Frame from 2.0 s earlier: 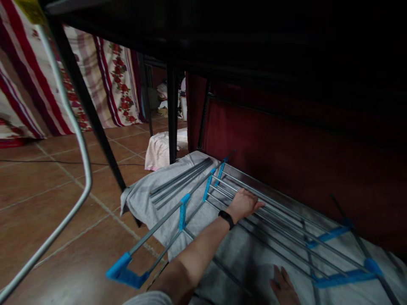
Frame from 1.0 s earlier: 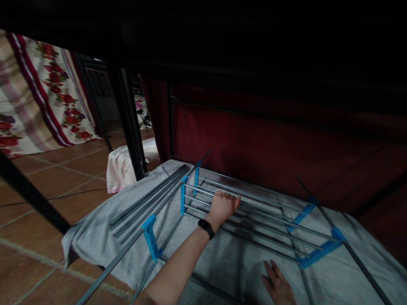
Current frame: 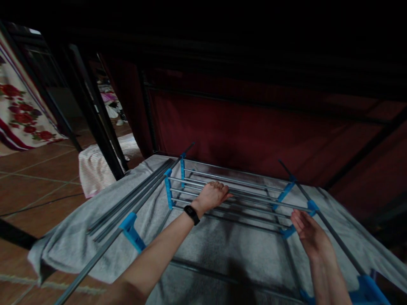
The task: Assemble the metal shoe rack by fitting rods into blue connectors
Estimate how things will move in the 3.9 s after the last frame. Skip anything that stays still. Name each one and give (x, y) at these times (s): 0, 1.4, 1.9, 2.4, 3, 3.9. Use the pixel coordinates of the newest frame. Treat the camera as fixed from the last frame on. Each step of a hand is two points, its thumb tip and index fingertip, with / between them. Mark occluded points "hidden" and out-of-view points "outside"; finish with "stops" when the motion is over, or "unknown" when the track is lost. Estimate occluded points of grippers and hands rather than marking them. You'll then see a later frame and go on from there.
metal shoe rack frame with blue connectors: (226, 220) (226, 220) (226, 220) (227, 208) (231, 194) (229, 193)
left hand: (231, 196)/(224, 193) (215, 190)/(216, 182) (168, 200)/(160, 197) (172, 192)/(171, 191) (178, 181)/(177, 182) (181, 183)/(179, 184)
right hand: (303, 215)/(302, 213) (300, 221)/(299, 219) (308, 226)/(312, 221) unknown

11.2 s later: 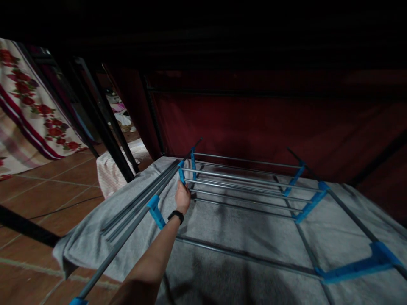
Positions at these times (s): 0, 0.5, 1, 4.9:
left hand: (186, 186)/(186, 185) (186, 188)/(186, 184) (187, 195)/(180, 188) (212, 222)/(220, 221)

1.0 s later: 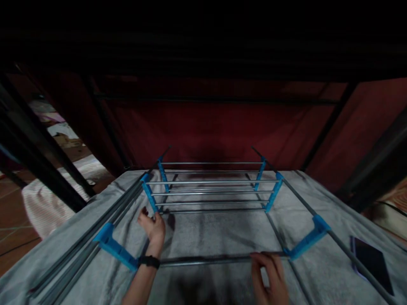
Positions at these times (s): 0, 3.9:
left hand: (157, 212)/(148, 206) (187, 236)/(196, 231)

